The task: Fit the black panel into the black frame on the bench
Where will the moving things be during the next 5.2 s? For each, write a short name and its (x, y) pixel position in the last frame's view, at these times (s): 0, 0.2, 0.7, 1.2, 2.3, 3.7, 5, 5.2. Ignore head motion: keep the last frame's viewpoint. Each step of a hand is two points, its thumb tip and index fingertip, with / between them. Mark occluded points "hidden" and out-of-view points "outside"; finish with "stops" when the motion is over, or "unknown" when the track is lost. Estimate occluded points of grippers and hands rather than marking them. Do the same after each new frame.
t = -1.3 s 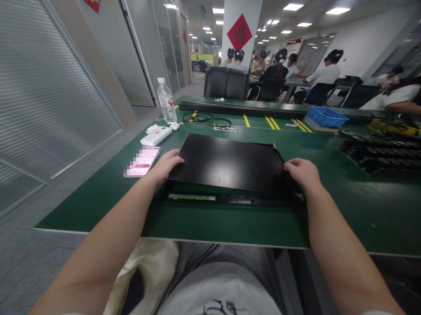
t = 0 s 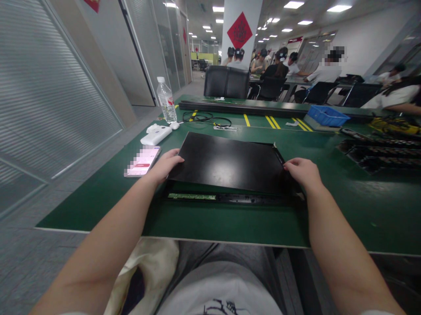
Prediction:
left hand: (185, 161)/(187, 153) (184, 161)/(187, 153) (184, 160)/(188, 151) (183, 157)/(187, 147) (184, 158)/(186, 151) (185, 159)/(186, 150) (190, 164)/(188, 161) (187, 164)/(185, 162)

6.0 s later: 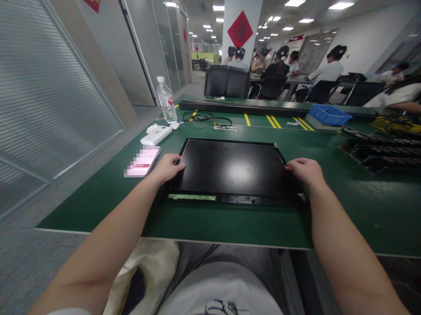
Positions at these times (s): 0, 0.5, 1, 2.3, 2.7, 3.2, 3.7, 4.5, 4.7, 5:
left hand: (185, 165)/(184, 165) (185, 166)/(184, 162) (184, 166)/(184, 162) (192, 169)/(192, 160) (195, 168)/(196, 159) (193, 165)/(194, 159) (190, 166)/(193, 158) (179, 163)/(178, 160) (177, 164)/(180, 162) (177, 159)/(180, 154)
right hand: (289, 164)/(287, 167) (288, 165)/(286, 167) (289, 165)/(287, 167) (286, 164)/(283, 164) (274, 171)/(269, 164) (275, 170)/(270, 167) (275, 170)/(270, 167) (287, 167)/(287, 166) stops

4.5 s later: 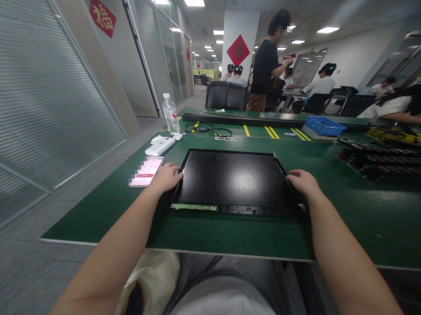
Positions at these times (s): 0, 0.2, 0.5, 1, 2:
left hand: (182, 173)/(180, 170) (180, 174)/(183, 172) (180, 169)/(183, 164) (183, 167)/(185, 161) (190, 168)/(185, 159)

